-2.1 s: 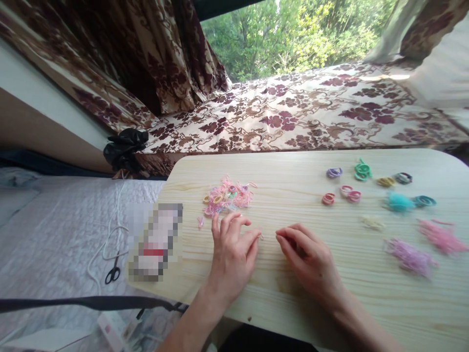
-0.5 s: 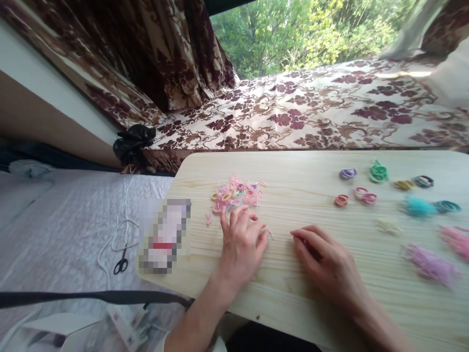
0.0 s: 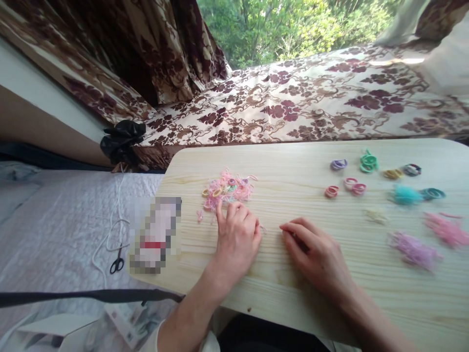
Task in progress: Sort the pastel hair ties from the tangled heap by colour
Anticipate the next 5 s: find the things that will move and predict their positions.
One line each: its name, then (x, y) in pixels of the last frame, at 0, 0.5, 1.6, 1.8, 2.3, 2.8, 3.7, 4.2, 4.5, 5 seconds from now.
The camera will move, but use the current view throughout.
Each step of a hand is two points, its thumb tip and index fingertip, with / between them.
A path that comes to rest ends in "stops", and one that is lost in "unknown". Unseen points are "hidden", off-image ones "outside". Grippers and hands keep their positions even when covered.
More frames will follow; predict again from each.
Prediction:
small pink hair tie: (262, 230) (266, 230) (290, 237) (322, 246) outside outside hidden hidden hidden hidden
left hand: (254, 223)/(258, 228) (261, 228)/(265, 234) (259, 230)/(264, 231) (263, 234)/(269, 233) (270, 240)/(275, 238) (265, 237)/(269, 234) (215, 236)/(223, 236) (209, 228)/(218, 225) (223, 212)/(228, 209) (225, 212)/(228, 212)
right hand: (287, 231)/(280, 231) (282, 238)/(279, 232) (293, 234)/(288, 240) (324, 247)/(317, 251) outside outside (283, 245)/(275, 238) stops

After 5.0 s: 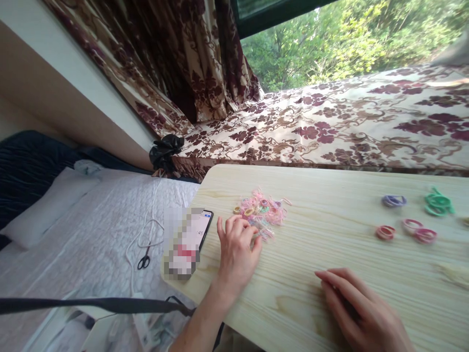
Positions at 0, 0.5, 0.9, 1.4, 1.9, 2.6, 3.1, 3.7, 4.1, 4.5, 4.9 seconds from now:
small light blue hair tie: (257, 233) (258, 234) (256, 233) (253, 235) (300, 267) (320, 279) (324, 281) (421, 297) outside outside hidden
left hand: (255, 234)/(259, 235) (256, 235)/(259, 239) (254, 235)/(257, 240) (249, 237)/(256, 242) (292, 262)/(304, 271) (304, 271)/(321, 284) (285, 256)/(297, 259) (283, 257)/(291, 253) (280, 255)/(287, 251) (276, 252)/(282, 249) (261, 247)/(268, 243)
right hand: (327, 286)/(315, 275) (327, 285)/(316, 276) (326, 285)/(314, 275) (324, 286)/(314, 274) (329, 285)/(317, 275) (334, 285)/(320, 277) (334, 284)/(324, 286) (436, 305)/(418, 302) outside outside (397, 284)/(384, 273)

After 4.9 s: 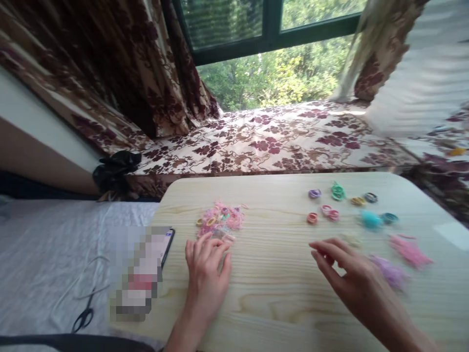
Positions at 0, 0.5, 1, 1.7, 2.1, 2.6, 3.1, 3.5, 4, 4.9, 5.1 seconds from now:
small lilac hair tie: hidden hidden hidden hidden hidden (214, 247) (212, 243) (231, 249) (256, 261) (271, 264) (291, 267)
left hand: (222, 251)/(228, 246) (202, 255)/(211, 248) (212, 252)/(220, 247) (208, 253)/(218, 248) (213, 251)/(215, 252) (212, 248)/(215, 252) (210, 245)/(214, 248) (226, 249)/(231, 254) (249, 259)/(254, 264) (244, 258)/(253, 254) (251, 261)/(260, 256)
right hand: (314, 251)/(308, 246) (267, 265)/(261, 258) (268, 265)/(262, 260) (267, 266)/(260, 262) (268, 266)/(262, 262) (269, 265)/(263, 263) (269, 263)/(262, 261) (271, 264)/(263, 262) (271, 264)/(265, 259) (277, 264)/(273, 269) (298, 267)/(292, 272)

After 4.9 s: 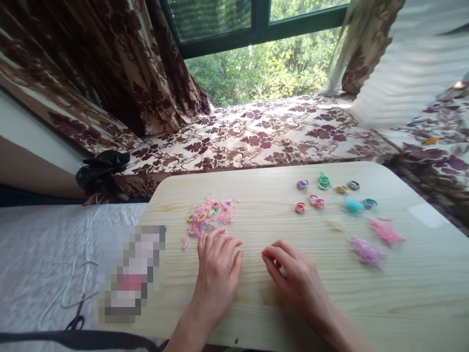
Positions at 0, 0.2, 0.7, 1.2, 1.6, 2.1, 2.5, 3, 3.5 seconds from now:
small lilac hair tie: (262, 254) (281, 255) (387, 255) (394, 254) hidden hidden hidden hidden hidden
small pale purple hair tie: hidden hidden hidden hidden hidden hidden (209, 232) (182, 242) (183, 240)
left hand: (236, 250)/(244, 245) (243, 253)/(252, 247) (249, 256)/(257, 251) (248, 255)/(254, 249) (223, 257)/(232, 246) (212, 253)/(221, 241) (207, 235)/(210, 237) (180, 248)/(184, 246) (181, 244)/(184, 247)
right hand: (268, 253)/(264, 258) (287, 255)/(282, 260) (394, 260)/(387, 257) (406, 258)/(396, 252) (288, 259)/(281, 256) (256, 254)/(250, 253) (254, 255)/(250, 252) stops

